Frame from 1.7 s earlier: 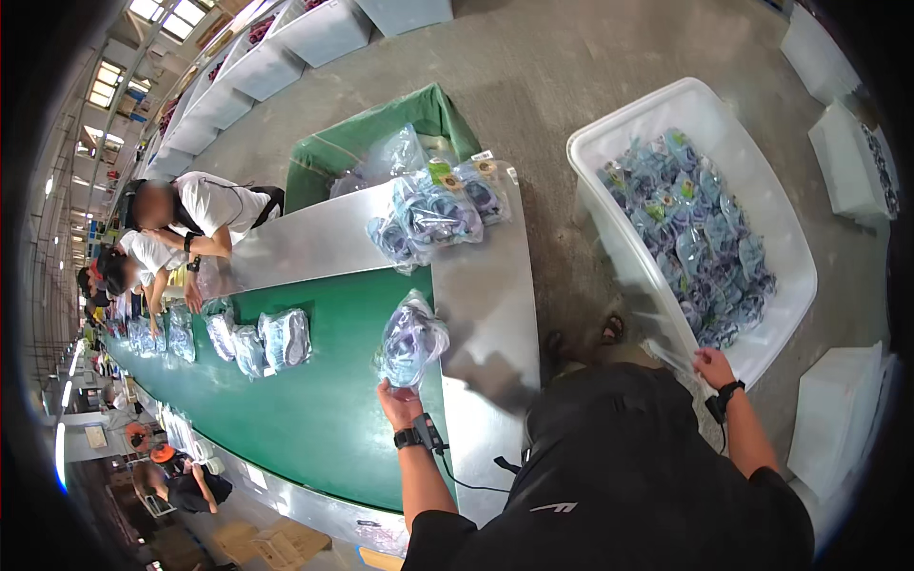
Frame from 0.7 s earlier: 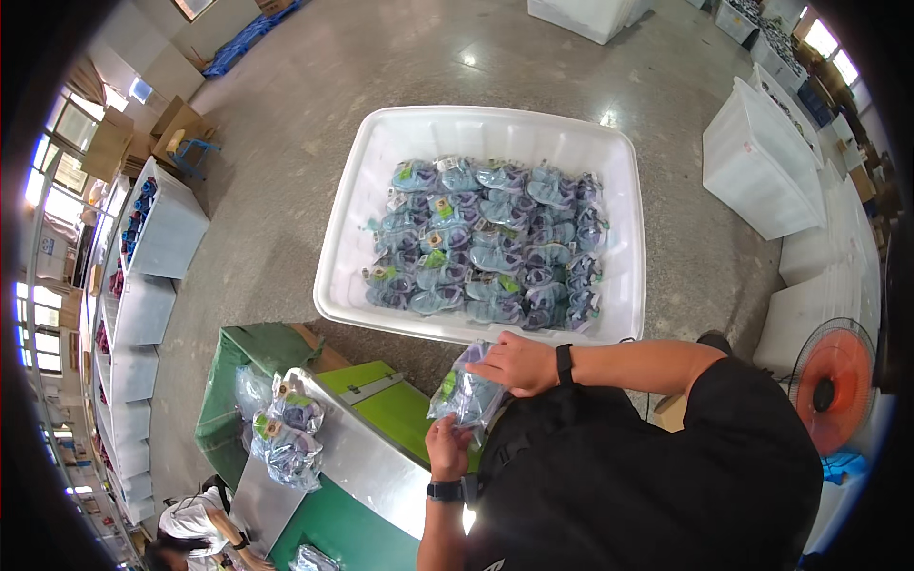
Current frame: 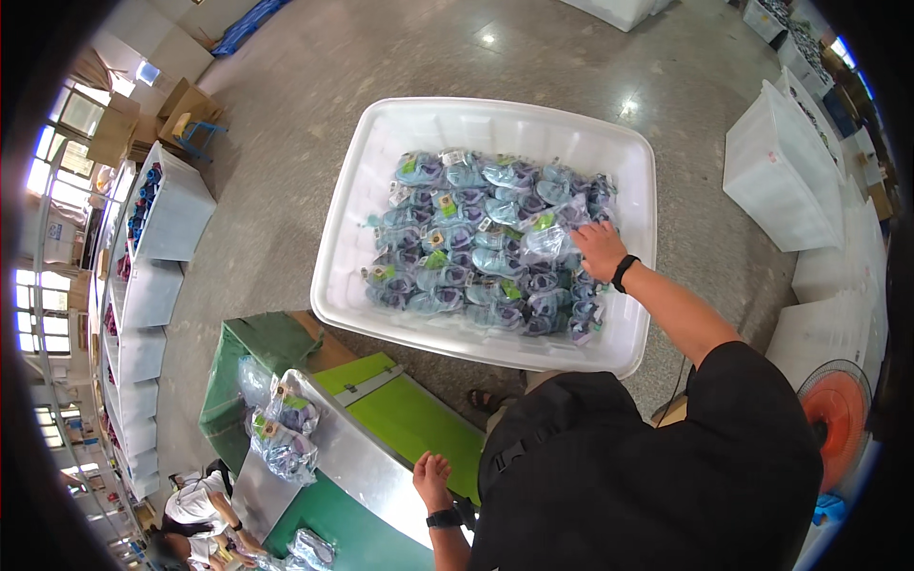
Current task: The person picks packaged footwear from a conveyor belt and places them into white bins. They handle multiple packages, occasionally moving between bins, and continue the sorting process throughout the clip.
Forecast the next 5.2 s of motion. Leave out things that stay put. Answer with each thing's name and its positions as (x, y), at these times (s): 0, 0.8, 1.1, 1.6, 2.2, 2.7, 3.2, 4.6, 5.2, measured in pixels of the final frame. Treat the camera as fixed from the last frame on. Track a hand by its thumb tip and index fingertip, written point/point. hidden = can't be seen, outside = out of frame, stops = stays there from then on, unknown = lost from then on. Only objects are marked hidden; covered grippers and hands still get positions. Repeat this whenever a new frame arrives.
left hand: (429, 458)/(429, 453) (462, 487)/(465, 486) (443, 481)/(443, 478) (448, 490)/(451, 486) (443, 490)/(449, 486) (439, 493)/(448, 489) stops
right hand: (583, 263)/(571, 235) (574, 328)/(581, 324) (536, 307)/(541, 308) (479, 326)/(480, 321) (468, 330)/(471, 322) (489, 330)/(490, 319) (500, 337)/(500, 327) (512, 329)/(513, 324) (512, 329)/(513, 325)

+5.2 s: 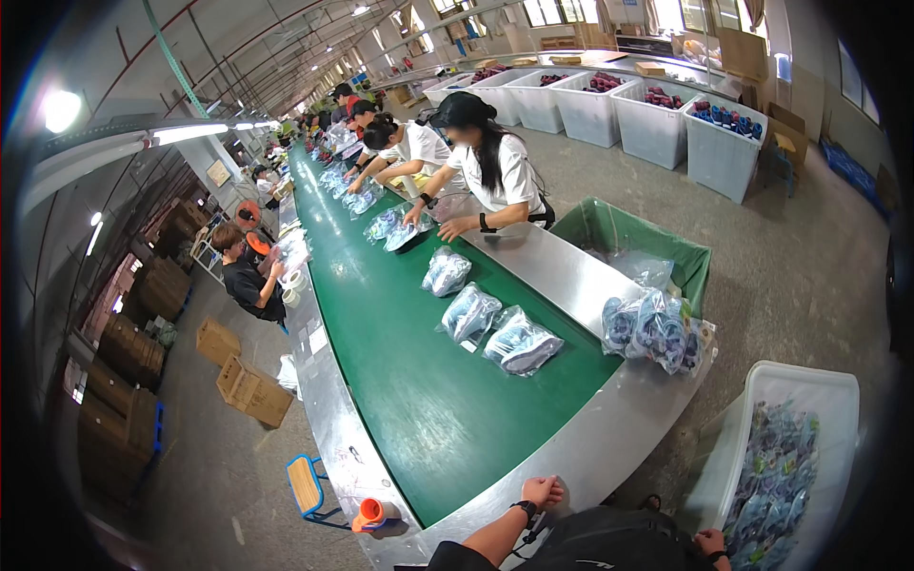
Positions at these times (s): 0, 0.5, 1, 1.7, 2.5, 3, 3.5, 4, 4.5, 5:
bagged pair of light blue shoes: (521, 343) (521, 343) (521, 343) (521, 343) (521, 343) (521, 343) (521, 343) (521, 343) (596, 369) (606, 397)
left hand: (555, 475)/(558, 485) (555, 475)/(558, 486) (554, 476)/(557, 485) (554, 475)/(557, 485) (553, 476)/(555, 486) (552, 477)/(555, 486) (551, 477)/(553, 487) (547, 455)/(548, 460) (526, 367)/(514, 356) (535, 398)/(524, 393)
right hand: (697, 536)/(698, 535) (696, 537)/(697, 538) (696, 537)/(695, 537) (693, 540)/(696, 535) (693, 540)/(695, 538) (692, 541)/(694, 540) (692, 541)/(694, 539) (694, 546)/(697, 542) (683, 555)/(686, 554) (662, 570)/(666, 570)

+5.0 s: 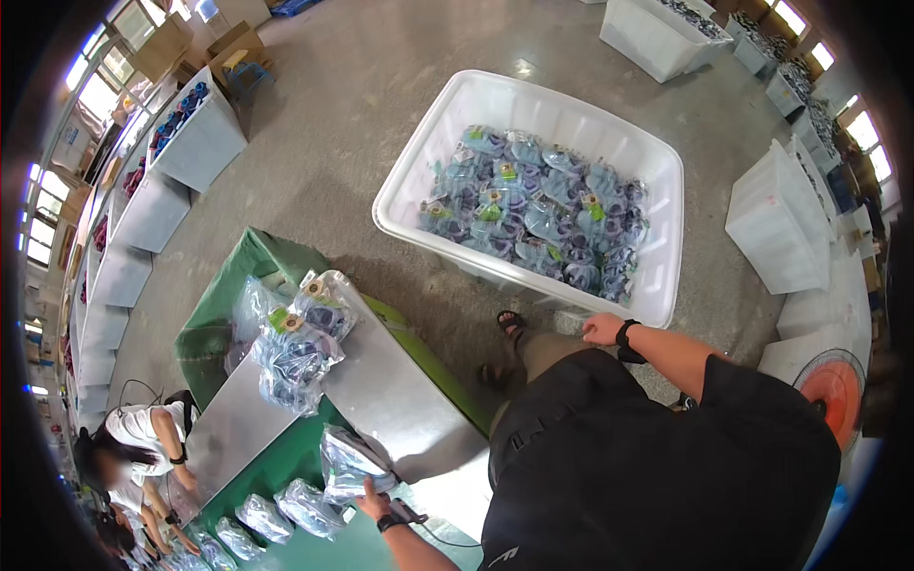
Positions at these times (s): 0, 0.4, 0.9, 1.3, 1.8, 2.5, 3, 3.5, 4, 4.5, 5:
bagged pair of light blue shoes: (354, 464) (398, 452) (404, 435) (464, 354) (545, 305) (601, 241) stops
bagged pair of light blue shoes: (308, 508) (308, 508) (308, 508) (308, 508) (308, 508) (308, 508) (308, 508) (345, 485) (363, 471) (403, 475) (392, 468)
left hand: (366, 477)/(361, 482) (423, 484)/(412, 484) (410, 447)/(387, 456) (446, 386)/(440, 381) (511, 337)/(520, 336) (478, 426)/(475, 426) (457, 445)/(453, 445) (368, 493)/(361, 500) (355, 491)/(349, 497) (403, 508)/(387, 510) (404, 493)/(394, 504)
right hand: (584, 341)/(585, 331) (573, 329)/(573, 319) (558, 316)/(555, 306) (518, 344)/(494, 322) (567, 335)/(544, 310) (633, 293)/(629, 278) (615, 298)/(613, 289) (593, 297)/(590, 289) (601, 319)/(599, 309) (579, 314)/(575, 303) (565, 304)/(560, 294)

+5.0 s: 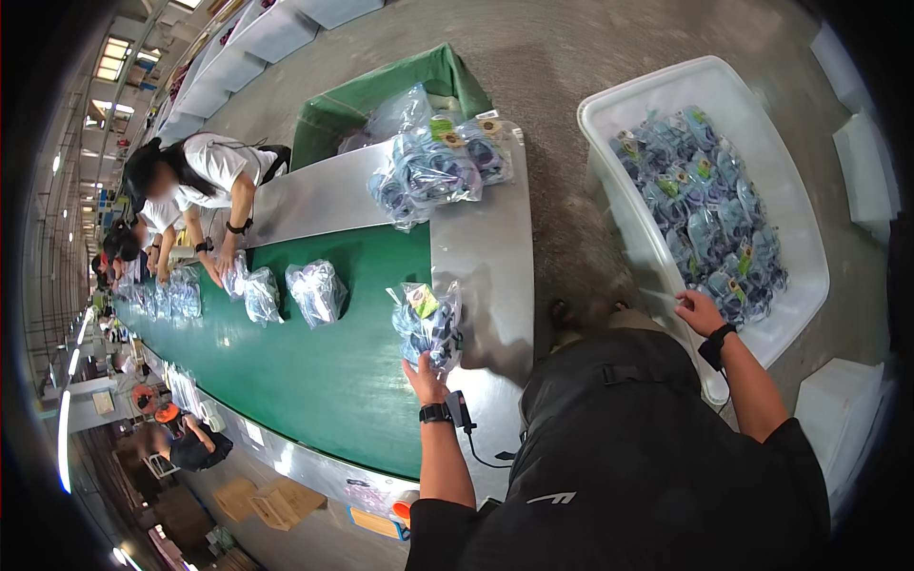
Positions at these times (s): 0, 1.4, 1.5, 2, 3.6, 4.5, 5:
bagged pair of light blue shoes: (427, 324) (698, 313) (700, 301) (700, 301) (700, 301) hidden hidden
bagged pair of light blue shoes: (316, 293) (316, 293) (316, 293) (316, 293) (316, 293) (363, 284) (385, 277)
left hand: (425, 352)/(405, 355) (562, 336)/(553, 326) (540, 350)/(532, 344) (511, 347)/(506, 344) (498, 393)/(489, 385) (383, 306)/(370, 306) (391, 300)/(370, 305)
right hand: (677, 310)/(679, 299) (724, 347)/(725, 328) (722, 360)/(726, 351) (705, 334)/(708, 327) (689, 312)/(689, 305) (701, 310)/(703, 306) (697, 309)/(701, 296)

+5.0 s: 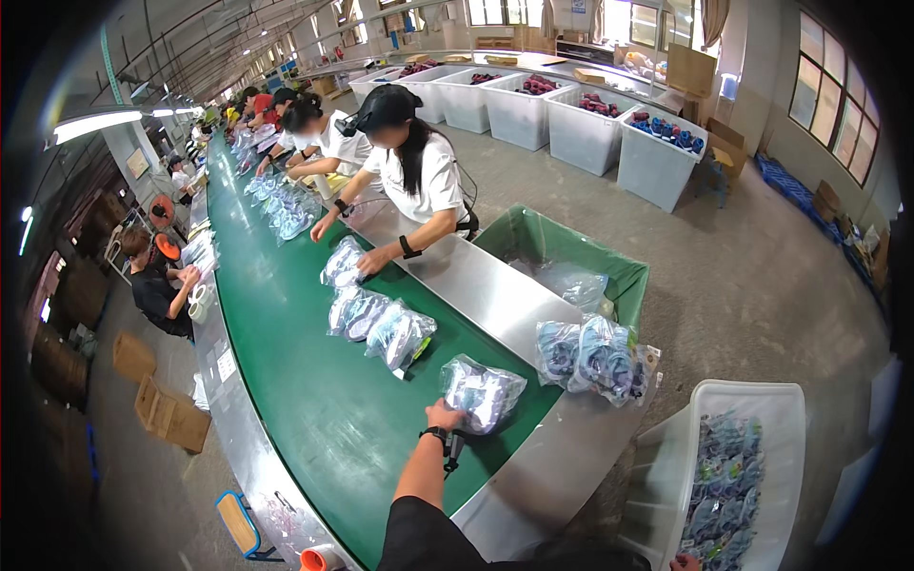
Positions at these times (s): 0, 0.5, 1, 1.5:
bagged pair of light blue shoes: (481, 394) (490, 399) (532, 459) (539, 461)
left hand: (466, 412)/(440, 398) (480, 408)/(457, 401) (505, 470)/(495, 455) (518, 461)/(494, 442)
right hand: (671, 564)/(677, 556) (669, 553)/(673, 546) (659, 562)/(662, 558) (659, 547)/(663, 543)

